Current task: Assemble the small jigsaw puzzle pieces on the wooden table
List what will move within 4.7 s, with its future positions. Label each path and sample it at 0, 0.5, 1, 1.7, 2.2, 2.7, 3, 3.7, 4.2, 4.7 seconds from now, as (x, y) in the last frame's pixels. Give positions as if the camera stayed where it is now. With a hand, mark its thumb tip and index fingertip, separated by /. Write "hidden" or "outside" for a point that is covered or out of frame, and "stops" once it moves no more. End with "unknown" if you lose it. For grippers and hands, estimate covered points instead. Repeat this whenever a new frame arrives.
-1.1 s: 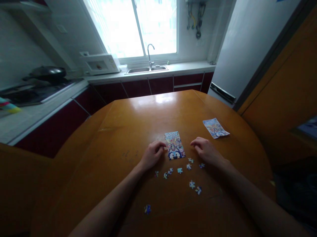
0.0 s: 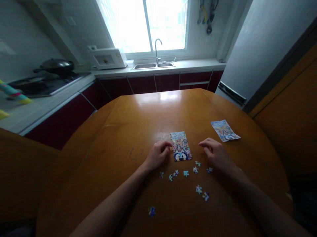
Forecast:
left hand: (168, 148)/(172, 148) (171, 151)/(174, 151) (172, 160)/(175, 162) (163, 176)/(164, 177) (171, 180)/(172, 180) (179, 166)/(179, 169) (168, 148)/(170, 150) (167, 149)/(169, 145) (167, 149)/(169, 147) (167, 149)/(170, 149)
right hand: (204, 147)/(199, 147) (201, 156)/(196, 158) (204, 157)/(200, 162) (203, 165)/(200, 170) (199, 172)/(194, 179) (208, 146)/(204, 148) (208, 146)/(204, 147) (208, 149)/(202, 150) (203, 152)/(198, 149) (198, 158)/(195, 160)

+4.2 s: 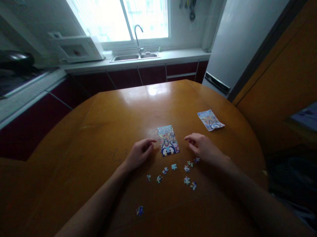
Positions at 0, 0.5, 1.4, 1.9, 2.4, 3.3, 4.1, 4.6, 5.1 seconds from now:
white and purple jigsaw piece: (193, 186) (193, 186) (193, 186) (193, 186) (187, 171) (178, 148) (161, 156) stops
left hand: (153, 146)/(156, 143) (153, 146)/(156, 145) (152, 147)/(156, 147) (152, 147)/(156, 147) (156, 152)/(161, 151) (160, 156)/(160, 155) (159, 158)/(160, 155) (160, 159)/(160, 160) (159, 158)/(160, 160)
right hand: (189, 144)/(185, 142) (185, 151)/(182, 153) (189, 149)/(186, 144) (195, 181)/(193, 185) (195, 181)/(195, 183) (180, 146)/(179, 149) (169, 159)/(163, 157) (168, 160)/(161, 157) (171, 161)/(162, 156)

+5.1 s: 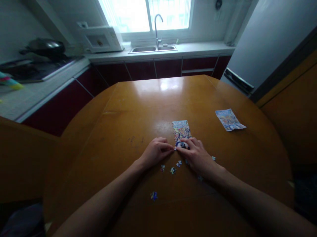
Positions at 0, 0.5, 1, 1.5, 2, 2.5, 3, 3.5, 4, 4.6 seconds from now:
dark blue jigsaw piece: (154, 196) (154, 196) (154, 196) (154, 196) (154, 196) (154, 196) (154, 196) (152, 198) (170, 143) (174, 145)
left hand: (173, 150)/(173, 152) (173, 150)/(174, 151) (173, 150)/(175, 150) (172, 151)/(176, 150) (171, 149)/(177, 151) (166, 149)/(177, 150) (159, 143)/(167, 140) (161, 142)/(167, 143) (166, 142)/(169, 141) (173, 149)/(175, 146)
right hand: (184, 154)/(176, 148) (188, 151)/(179, 148) (186, 151)/(179, 148) (187, 151)/(179, 147) (188, 151)/(179, 147) (188, 150)/(179, 146) (165, 184)/(163, 186) (155, 197)/(157, 198) (173, 145)/(172, 146) (175, 148)/(173, 137)

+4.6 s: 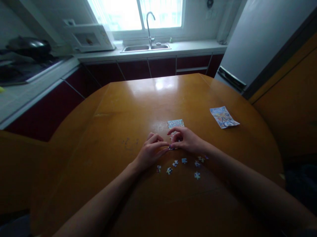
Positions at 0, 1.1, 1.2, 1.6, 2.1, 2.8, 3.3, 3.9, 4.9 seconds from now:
left hand: (168, 149)/(170, 146) (167, 146)/(168, 144) (167, 146)/(168, 145) (167, 146)/(168, 145) (167, 146)/(167, 146) (168, 148)/(172, 147) (168, 148)/(172, 148) (168, 149)/(172, 147) (161, 146)/(169, 147)
right hand: (170, 148)/(169, 138) (171, 144)/(169, 145) (172, 144)/(169, 146) (170, 143)/(168, 146) (171, 143)/(169, 146) (176, 142)/(170, 147) (176, 138)/(171, 142) (174, 143)/(172, 148) (175, 140)/(171, 145)

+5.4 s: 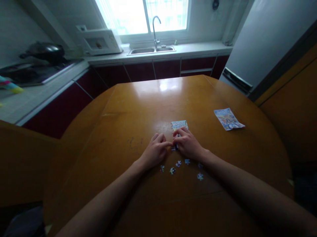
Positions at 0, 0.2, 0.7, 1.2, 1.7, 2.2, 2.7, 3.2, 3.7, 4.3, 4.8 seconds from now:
light blue patterned jigsaw piece: hidden hidden (212, 158) (212, 158) (210, 155) (188, 135) (175, 124) (170, 126) stops
left hand: (166, 146)/(173, 147) (165, 146)/(174, 147) (163, 144)/(172, 142) (165, 143)/(170, 144) (165, 142)/(170, 143) (163, 142)/(169, 143) (158, 133)/(165, 132) (164, 129)/(170, 126) stops
right hand: (176, 142)/(174, 147) (177, 142)/(174, 147) (198, 125)/(193, 124) (215, 158)/(212, 158) (213, 155)/(212, 157) (187, 136)/(186, 136) (175, 125)/(175, 125) (171, 126)/(171, 126) (177, 127)/(170, 127) stops

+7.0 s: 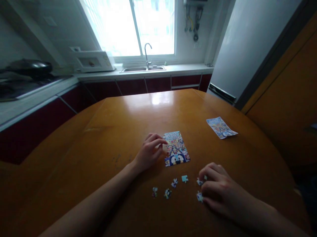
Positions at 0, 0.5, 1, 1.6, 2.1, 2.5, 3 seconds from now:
pale lilac and blue jigsaw piece: (174, 183) (174, 183) (174, 183) (172, 177) (168, 155) stops
left hand: (162, 145)/(167, 145) (160, 143)/(166, 144) (161, 143)/(166, 144) (161, 144)/(166, 144) (161, 148)/(163, 156) (161, 151)/(162, 159) (162, 152)/(164, 160)
right hand: (204, 197)/(204, 200) (205, 180)/(200, 182) (198, 181)/(196, 182) (175, 176)/(177, 177) (169, 156)/(170, 156) (172, 154)/(169, 154) (175, 157)/(168, 160)

